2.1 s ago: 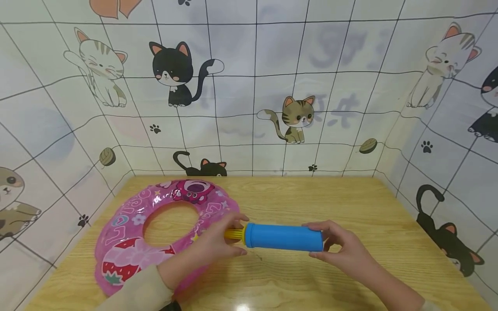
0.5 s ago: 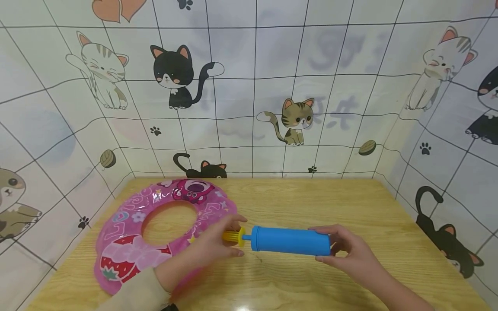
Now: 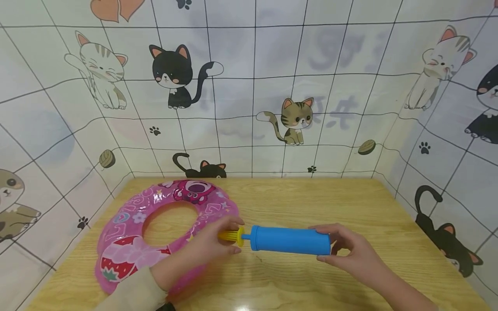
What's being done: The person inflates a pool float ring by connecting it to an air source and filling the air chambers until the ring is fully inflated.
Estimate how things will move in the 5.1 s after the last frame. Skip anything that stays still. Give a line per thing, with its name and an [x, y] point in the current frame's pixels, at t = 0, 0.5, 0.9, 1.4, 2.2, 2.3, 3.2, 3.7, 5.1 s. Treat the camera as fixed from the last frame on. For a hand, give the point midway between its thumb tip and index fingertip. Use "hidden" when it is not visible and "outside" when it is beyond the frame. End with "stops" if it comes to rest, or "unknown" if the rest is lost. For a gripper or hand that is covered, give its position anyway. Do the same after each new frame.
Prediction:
pink inflatable swim ring: [167, 232] [160, 228] [159, 228] [163, 234] [159, 229] [158, 227] [161, 222] stops
blue hand pump with yellow nozzle: [282, 239] [311, 241] [308, 244] [281, 245] [300, 241] [305, 239] [274, 224] [265, 223] [285, 224]
left hand: [246, 237] [232, 235] [233, 238] [247, 242] [232, 236] [230, 233] [236, 223] [240, 221] [241, 223]
right hand: [319, 244] [352, 243] [348, 246] [317, 247] [338, 242] [344, 241] [308, 227] [300, 226] [319, 226]

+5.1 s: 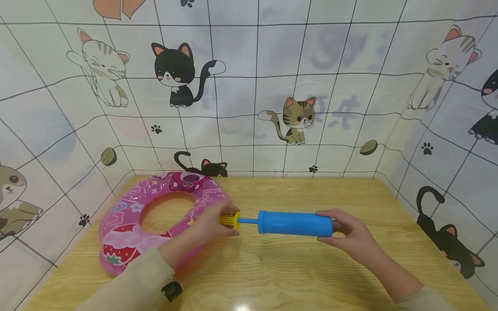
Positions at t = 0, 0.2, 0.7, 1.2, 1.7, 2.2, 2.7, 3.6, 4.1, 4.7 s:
pink inflatable swim ring: [165, 220] [168, 221] [168, 223] [161, 220] [163, 222] [167, 226] [163, 223] [155, 219] [159, 222] [159, 222]
blue hand pump with yellow nozzle: [286, 224] [277, 223] [281, 230] [310, 231] [301, 238] [272, 236] [282, 237] [293, 241] [266, 236] [275, 235]
left hand: [242, 222] [246, 224] [243, 230] [230, 232] [236, 234] [247, 235] [236, 233] [229, 232] [235, 234] [233, 229]
right hand: [321, 225] [310, 226] [317, 232] [353, 233] [344, 240] [311, 241] [322, 241] [335, 247] [304, 243] [314, 242]

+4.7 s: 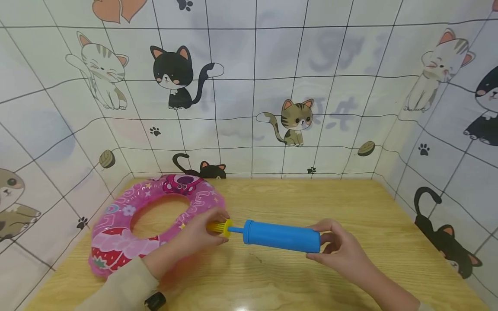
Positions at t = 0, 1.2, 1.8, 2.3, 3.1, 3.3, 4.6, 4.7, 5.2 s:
blue hand pump with yellow nozzle: [274, 236] [281, 236] [275, 234] [304, 237] [295, 229] [287, 229] [313, 238] [317, 238] [299, 230]
left hand: [231, 230] [236, 235] [245, 234] [238, 233] [232, 227] [237, 229] [232, 232] [232, 231] [238, 225]
right hand: [312, 243] [320, 242] [314, 238] [346, 239] [337, 232] [325, 231] [357, 240] [362, 241] [339, 236]

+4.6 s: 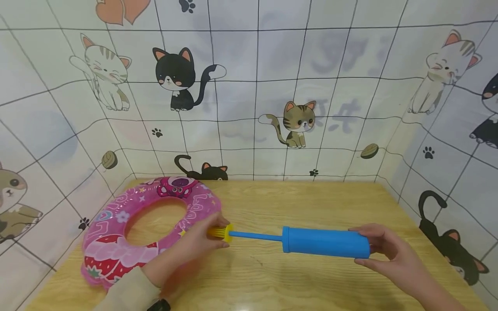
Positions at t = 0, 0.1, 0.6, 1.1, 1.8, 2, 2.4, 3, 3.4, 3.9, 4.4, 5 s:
pink inflatable swim ring: [152, 230] [152, 229] [156, 228] [163, 230] [156, 226] [154, 225] [153, 225] [162, 228] [164, 230] [161, 229] [152, 224] [156, 226]
blue hand pump with yellow nozzle: [314, 242] [319, 242] [301, 233] [278, 231] [297, 236] [306, 237] [318, 242] [289, 237] [279, 239] [298, 242] [317, 244] [305, 247]
left hand: [233, 234] [233, 234] [239, 228] [251, 229] [237, 230] [234, 230] [233, 231] [249, 235] [253, 238] [248, 236] [233, 233] [238, 234]
right hand: [360, 244] [365, 245] [341, 240] [317, 237] [339, 241] [350, 241] [363, 246] [329, 243] [317, 245] [341, 248] [365, 249] [349, 254]

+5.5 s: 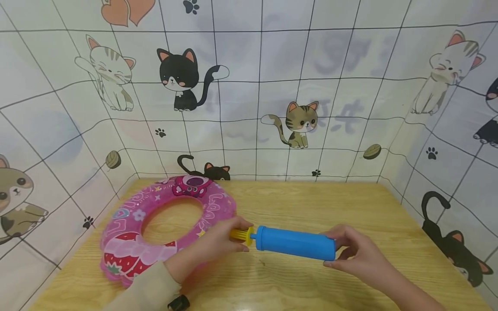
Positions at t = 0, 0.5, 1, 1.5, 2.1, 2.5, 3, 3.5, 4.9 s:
pink inflatable swim ring: [167, 228] [170, 228] [164, 226] [156, 223] [155, 224] [158, 229] [164, 232] [162, 231] [153, 230]
blue hand pump with yellow nozzle: [287, 242] [281, 236] [293, 233] [312, 236] [318, 241] [302, 240] [279, 237] [283, 236] [309, 242]
left hand: [254, 237] [256, 235] [248, 230] [236, 231] [235, 234] [244, 236] [254, 238] [250, 235] [237, 235]
right hand: [328, 248] [320, 241] [333, 236] [356, 240] [364, 243] [343, 243] [319, 240] [324, 239] [353, 244]

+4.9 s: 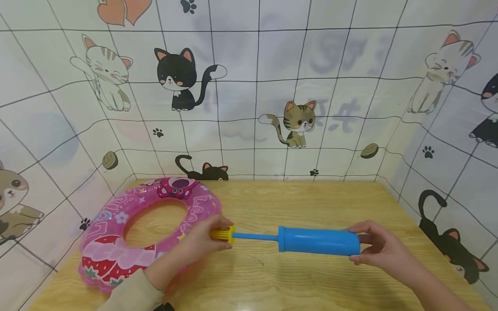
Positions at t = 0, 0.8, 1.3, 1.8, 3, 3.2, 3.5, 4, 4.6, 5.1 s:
pink inflatable swim ring: [151, 231] [163, 234] stops
blue hand pump with yellow nozzle: [308, 241] [282, 236] [282, 236] [281, 236] [276, 244] stops
left hand: [235, 235] [255, 236] [256, 237] [250, 239] [220, 239] [218, 239] [215, 236] [213, 235] [218, 239] [219, 237]
right hand: [352, 243] [322, 239] [321, 239] [320, 238] [310, 251] [308, 253] [307, 253] [295, 243] [261, 240] [250, 249]

